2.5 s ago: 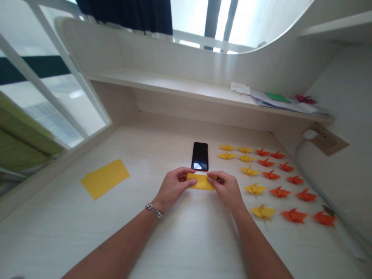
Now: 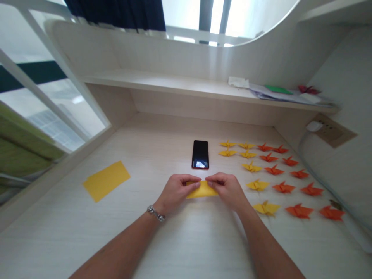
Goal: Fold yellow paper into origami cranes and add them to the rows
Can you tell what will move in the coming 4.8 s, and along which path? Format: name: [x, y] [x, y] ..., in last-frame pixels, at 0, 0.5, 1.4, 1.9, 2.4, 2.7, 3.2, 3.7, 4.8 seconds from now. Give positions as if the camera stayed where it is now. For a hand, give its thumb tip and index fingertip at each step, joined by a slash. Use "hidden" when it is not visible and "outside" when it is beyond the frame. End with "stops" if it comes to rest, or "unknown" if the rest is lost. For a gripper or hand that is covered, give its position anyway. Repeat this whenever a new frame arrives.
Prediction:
yellow origami paper sheet: [203, 189] [203, 193] [199, 196] [199, 196] [198, 197] [201, 196] [198, 189] [199, 189] [206, 179]
right hand: [210, 183]/[205, 180] [212, 184]/[206, 182] [207, 181]/[205, 177] [207, 180]/[205, 176] [205, 181]/[204, 177] [207, 179]/[209, 174] [206, 176]/[206, 176] [211, 171]/[207, 175] [208, 175]/[207, 177]

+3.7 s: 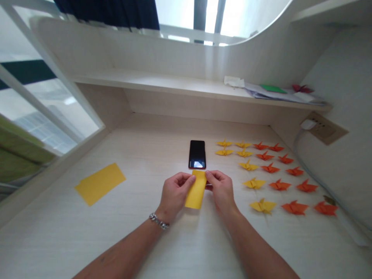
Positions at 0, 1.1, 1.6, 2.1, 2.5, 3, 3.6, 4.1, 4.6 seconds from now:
yellow origami paper sheet: [196, 190] [203, 179] [202, 178] [201, 177] [201, 177] [198, 174] [195, 171] [196, 185] [199, 196]
right hand: [207, 171]/[204, 175] [205, 175]/[204, 177] [205, 175]/[202, 175] [202, 177]/[202, 177] [203, 177]/[202, 177] [201, 175]/[201, 180] [198, 180]/[199, 182] [201, 180]/[200, 184] [201, 188]/[200, 191]

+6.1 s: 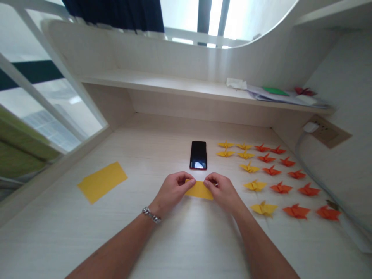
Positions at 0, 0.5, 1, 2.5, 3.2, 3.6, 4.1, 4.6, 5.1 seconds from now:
yellow origami paper sheet: [199, 190] [208, 191] [197, 183] [190, 198] [190, 197] [191, 199] [191, 201] [192, 199] [192, 197]
left hand: [196, 182]/[198, 183] [184, 183]/[187, 185] [194, 179]/[194, 181] [196, 185]/[197, 184] [196, 186]/[197, 185] [197, 189]/[199, 189] [197, 190]/[199, 188] [194, 190]/[200, 187] [194, 189]/[200, 185]
right hand: [205, 183]/[203, 186] [215, 183]/[214, 186] [209, 177]/[208, 176] [207, 186]/[204, 180] [207, 186]/[204, 180] [207, 186]/[203, 183] [202, 190]/[200, 189] stops

